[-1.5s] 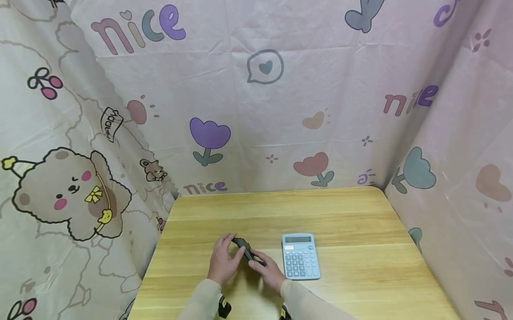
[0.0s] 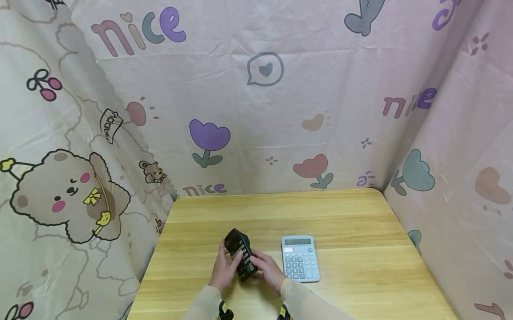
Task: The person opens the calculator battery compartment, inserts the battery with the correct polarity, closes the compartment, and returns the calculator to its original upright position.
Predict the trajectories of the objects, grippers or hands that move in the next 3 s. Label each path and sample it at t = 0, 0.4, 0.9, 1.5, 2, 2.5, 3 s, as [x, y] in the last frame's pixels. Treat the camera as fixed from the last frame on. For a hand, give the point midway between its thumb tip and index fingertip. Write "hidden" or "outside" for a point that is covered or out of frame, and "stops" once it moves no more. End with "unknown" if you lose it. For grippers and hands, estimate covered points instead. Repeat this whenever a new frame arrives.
left hand: [225, 247] [223, 247] [223, 246] [229, 248] [233, 249] [236, 250] [239, 253]
right hand: [244, 255] [245, 252] [247, 251] [247, 259] [250, 261] [251, 264] [253, 268]

